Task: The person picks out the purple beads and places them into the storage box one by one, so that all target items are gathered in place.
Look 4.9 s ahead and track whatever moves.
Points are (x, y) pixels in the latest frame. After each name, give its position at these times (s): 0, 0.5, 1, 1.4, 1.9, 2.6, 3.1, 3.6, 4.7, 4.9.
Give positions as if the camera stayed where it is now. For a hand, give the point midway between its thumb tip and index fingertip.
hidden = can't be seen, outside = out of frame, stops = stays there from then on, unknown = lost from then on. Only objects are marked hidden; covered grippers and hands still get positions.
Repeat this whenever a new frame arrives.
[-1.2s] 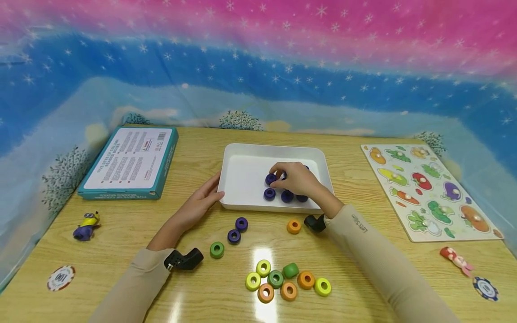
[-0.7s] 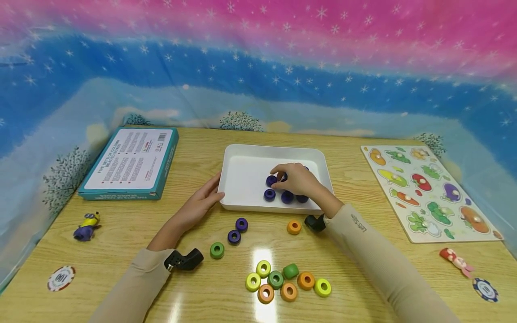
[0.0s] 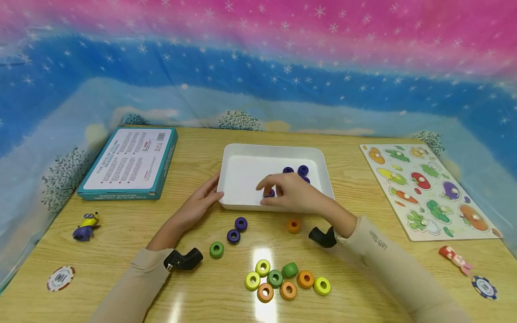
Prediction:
purple ring bead: (241, 223) (241, 223) (246, 231) (253, 230) (270, 182) (279, 168) (272, 171) stops
right hand: (262, 197) (246, 221) (248, 234) (255, 231) (272, 184) (278, 169) (274, 171) (275, 170) (237, 241) (239, 240)

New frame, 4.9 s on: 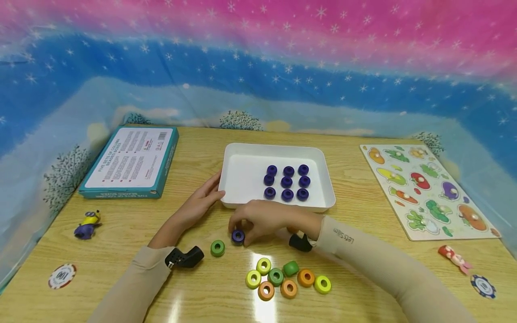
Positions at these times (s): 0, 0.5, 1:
purple ring bead: (238, 236) (251, 190) (254, 192)
right hand: (241, 238) (252, 193) (255, 195)

